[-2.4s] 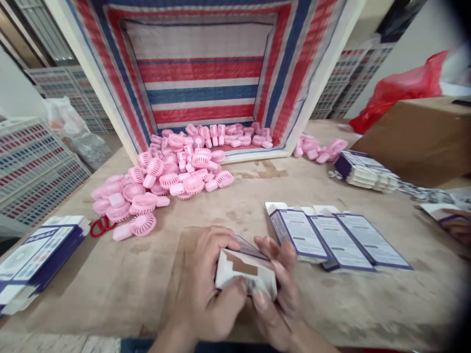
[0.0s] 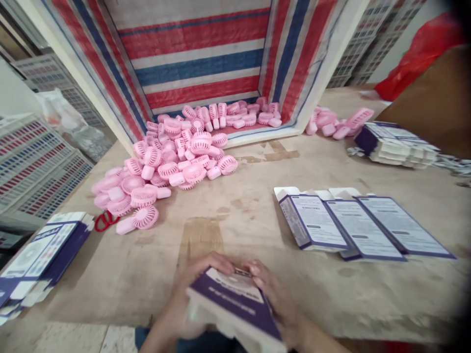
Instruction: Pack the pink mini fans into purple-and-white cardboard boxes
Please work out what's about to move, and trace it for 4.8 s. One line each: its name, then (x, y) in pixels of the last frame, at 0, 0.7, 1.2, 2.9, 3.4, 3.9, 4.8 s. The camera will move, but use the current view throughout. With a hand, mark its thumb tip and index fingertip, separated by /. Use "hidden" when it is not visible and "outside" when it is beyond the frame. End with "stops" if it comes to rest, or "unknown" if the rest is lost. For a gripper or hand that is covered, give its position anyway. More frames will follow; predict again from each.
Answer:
purple-and-white cardboard box: (235, 306) (231, 269) (232, 261) (353, 213) stops
pink mini fan: (141, 220) (165, 227) (198, 274) hidden hidden hidden hidden
left hand: (231, 303)/(231, 283) (159, 236)/(152, 223) (195, 305)/(179, 248) unknown
right hand: (256, 328)/(256, 278) (238, 295)/(236, 259) (237, 300)/(229, 263) unknown

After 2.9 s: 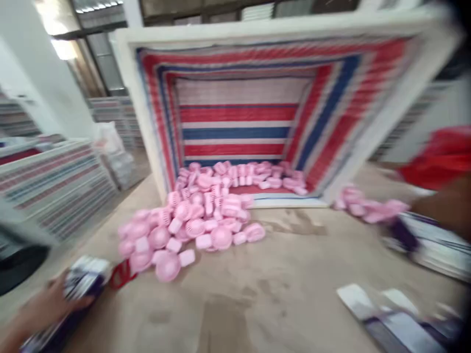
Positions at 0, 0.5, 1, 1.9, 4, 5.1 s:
purple-and-white cardboard box: hidden hidden hidden outside hidden (366, 339)
purple-and-white cardboard box: hidden hidden (97, 281) (97, 281) (97, 281) (80, 293)
pink mini fan: (173, 264) (173, 264) (173, 264) (173, 264) (265, 322) hidden

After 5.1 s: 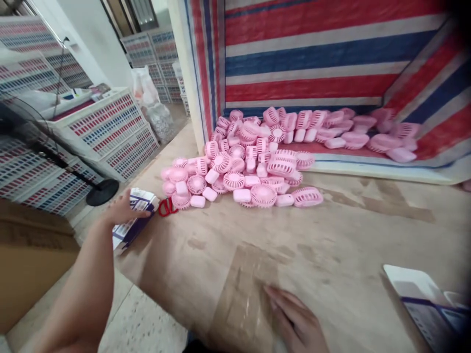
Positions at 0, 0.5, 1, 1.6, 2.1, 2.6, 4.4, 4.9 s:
purple-and-white cardboard box: (134, 216) (180, 202) (352, 293) (343, 298) (304, 285) (279, 290) (455, 334) (455, 334)
purple-and-white cardboard box: hidden (179, 215) (179, 215) (179, 215) (179, 215) (179, 215) (179, 215) (133, 217)
left hand: (152, 210)/(134, 189) (189, 221)/(177, 183) (344, 291)/(334, 255) (337, 290)/(345, 276) (288, 261)/(282, 253) (279, 255)/(272, 237) (226, 220)/(226, 195) (149, 209)/(136, 193)
right hand: (274, 307)/(262, 291) (296, 302)/(284, 284) unknown

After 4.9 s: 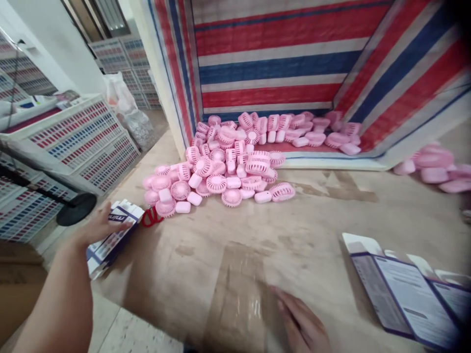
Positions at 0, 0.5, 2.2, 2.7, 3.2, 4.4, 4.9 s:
purple-and-white cardboard box: (114, 233) (194, 228) (318, 301) (283, 303) (285, 272) (338, 277) (373, 287)
left hand: (132, 222)/(117, 208) (195, 248)/(185, 202) (303, 285)/(300, 276) (271, 297)/(270, 271) unknown
right hand: (282, 307)/(271, 290) (288, 297)/(279, 275) (312, 304)/(327, 277) (280, 314)/(296, 282) (273, 296)/(280, 274) (371, 314)/(354, 294) (269, 309)/(257, 293)

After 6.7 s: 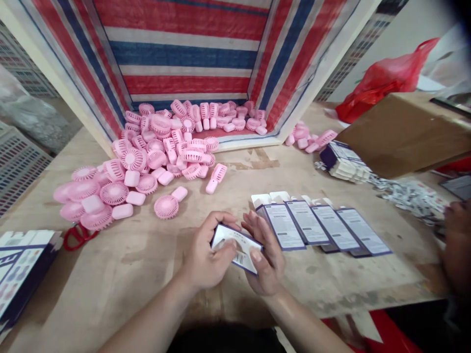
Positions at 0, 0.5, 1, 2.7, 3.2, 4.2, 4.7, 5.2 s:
purple-and-white cardboard box: (237, 247) (220, 246) hidden (299, 232) stops
purple-and-white cardboard box: (18, 270) (18, 270) (18, 270) outside (178, 231) (256, 243) (251, 241) (231, 231)
purple-and-white cardboard box: hidden hidden hidden hidden (198, 241) (183, 244) stops
left hand: (238, 242)/(241, 230) (212, 241)/(202, 225) (195, 230)/(204, 213) (49, 256)/(10, 246) (201, 276)/(184, 202) (240, 243)/(244, 212) (242, 236)/(247, 223) (214, 239)/(207, 218)
right hand: (255, 249)/(261, 221) (232, 268)/(245, 238) unknown

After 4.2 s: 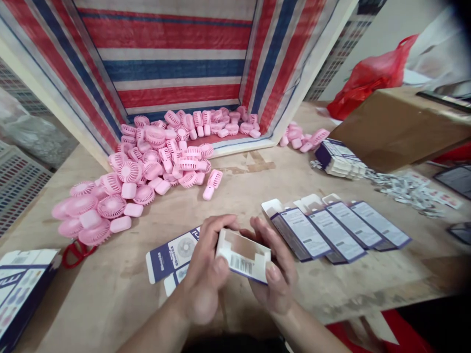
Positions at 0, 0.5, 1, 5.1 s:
purple-and-white cardboard box: (243, 255) (239, 252) (219, 244) (316, 233)
purple-and-white cardboard box: (175, 258) (175, 258) (175, 258) (268, 251)
left hand: (232, 253)/(235, 221) (237, 244)/(240, 231) (210, 249)/(203, 226) (266, 245)/(261, 227)
right hand: (265, 264)/(264, 232) (250, 258)/(250, 235) unknown

